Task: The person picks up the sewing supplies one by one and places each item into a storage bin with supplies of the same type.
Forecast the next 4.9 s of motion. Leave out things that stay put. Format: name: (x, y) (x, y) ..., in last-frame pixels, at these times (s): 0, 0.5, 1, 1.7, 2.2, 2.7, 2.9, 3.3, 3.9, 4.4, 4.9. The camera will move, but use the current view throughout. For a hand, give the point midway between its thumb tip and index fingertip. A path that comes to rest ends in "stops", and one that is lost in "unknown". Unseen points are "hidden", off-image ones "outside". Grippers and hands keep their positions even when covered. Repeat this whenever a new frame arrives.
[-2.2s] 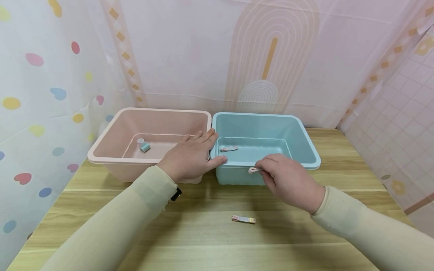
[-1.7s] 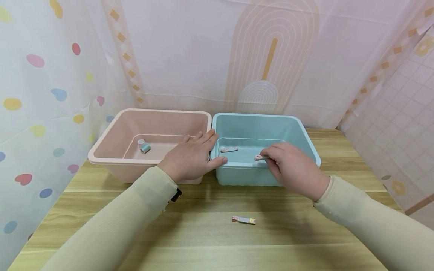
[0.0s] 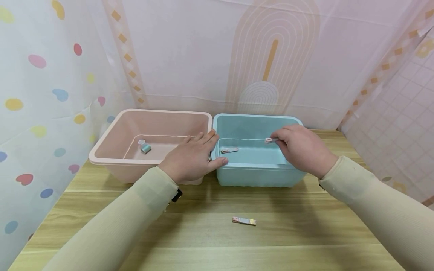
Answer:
right hand: (264, 142) (265, 141) (261, 146) (243, 168) (233, 197) (231, 203) (230, 206) (228, 208) (227, 215) (228, 218) (232, 222)

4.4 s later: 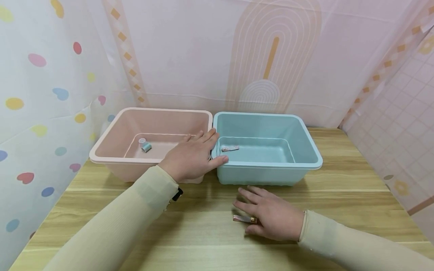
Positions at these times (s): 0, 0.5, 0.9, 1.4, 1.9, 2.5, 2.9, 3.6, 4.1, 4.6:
folded multicolored measuring tape: (245, 219) (243, 219) (244, 220) (245, 220) (245, 220) (243, 221) (243, 221) (243, 220) (242, 221) (240, 212)
right hand: (228, 216) (232, 221) (237, 220) (239, 219) (239, 219) (237, 220) (237, 220) (237, 220) (236, 219) (236, 210)

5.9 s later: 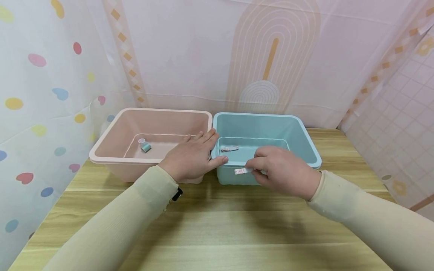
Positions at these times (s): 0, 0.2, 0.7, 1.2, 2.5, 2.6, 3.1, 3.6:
folded multicolored measuring tape: (245, 170) (247, 163) (250, 148) (253, 139) (248, 130) (248, 131) (248, 133) hidden
right hand: (241, 172) (243, 165) (246, 150) (248, 141) (243, 134) (243, 135) (243, 136) (239, 134)

